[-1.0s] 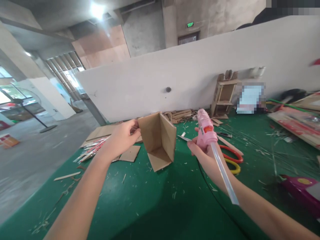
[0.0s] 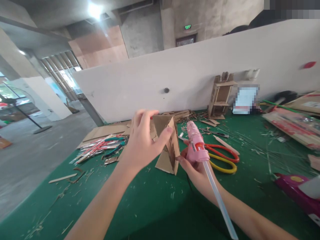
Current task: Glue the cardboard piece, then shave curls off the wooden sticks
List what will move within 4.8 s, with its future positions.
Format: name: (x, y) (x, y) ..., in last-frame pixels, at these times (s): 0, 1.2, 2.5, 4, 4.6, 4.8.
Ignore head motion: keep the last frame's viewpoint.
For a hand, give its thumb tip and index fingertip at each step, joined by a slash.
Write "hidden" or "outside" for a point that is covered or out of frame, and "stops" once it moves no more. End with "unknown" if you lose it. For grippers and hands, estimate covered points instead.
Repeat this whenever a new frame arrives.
pink hot glue gun: (197, 143) (208, 139) (190, 109) (195, 140) stops
left hand: (167, 127)/(161, 114) (163, 132)/(162, 134) (164, 127)/(166, 124) (163, 128)/(164, 129) (166, 128)/(167, 129) (166, 128)/(167, 129)
right hand: (179, 157)/(183, 152) (194, 145)/(192, 142) (177, 117)/(177, 115) (185, 148)/(192, 150) stops

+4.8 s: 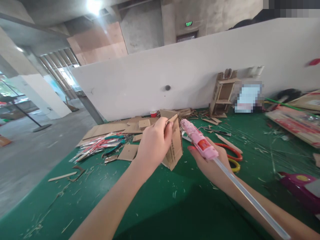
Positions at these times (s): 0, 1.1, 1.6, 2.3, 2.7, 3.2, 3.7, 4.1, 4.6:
pink hot glue gun: (199, 140) (198, 147) (199, 147) (199, 153) (199, 150) (200, 151) (200, 143) (199, 150) (199, 135)
right hand: (190, 149)/(195, 148) (190, 152)/(195, 154) (191, 153)/(196, 155) (193, 159)/(195, 158) (193, 156)/(195, 154) (195, 159)/(195, 157) (193, 150)/(198, 153) (194, 157)/(196, 157) (192, 143)/(199, 146)

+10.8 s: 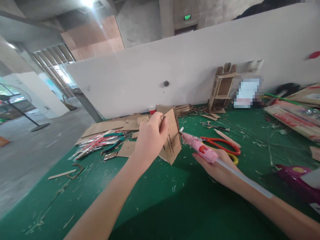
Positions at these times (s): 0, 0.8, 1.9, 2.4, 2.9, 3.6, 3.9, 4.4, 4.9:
pink hot glue gun: (199, 147) (198, 152) (197, 153) (197, 152) stops
right hand: (195, 154)/(203, 160) (197, 157)/(200, 164) (196, 158)/(198, 165) (196, 157)/(201, 166) unknown

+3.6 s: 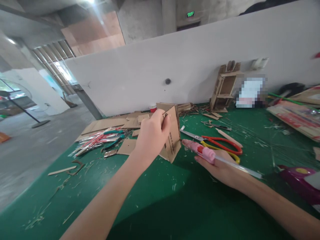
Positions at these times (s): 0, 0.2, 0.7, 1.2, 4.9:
pink hot glue gun: (200, 150) (198, 150) (199, 150) (199, 149) (204, 131)
right hand: (198, 157)/(207, 166) (197, 157)/(194, 159) (197, 157)/(191, 156) (197, 156)/(198, 160) (197, 138)/(204, 146)

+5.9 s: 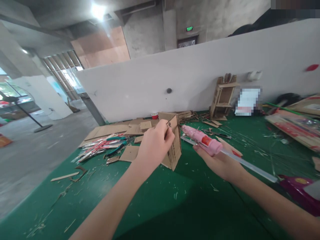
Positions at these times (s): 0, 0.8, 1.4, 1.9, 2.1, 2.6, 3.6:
pink hot glue gun: (203, 137) (202, 142) (198, 139) (197, 140) (199, 153) (196, 156) (196, 150)

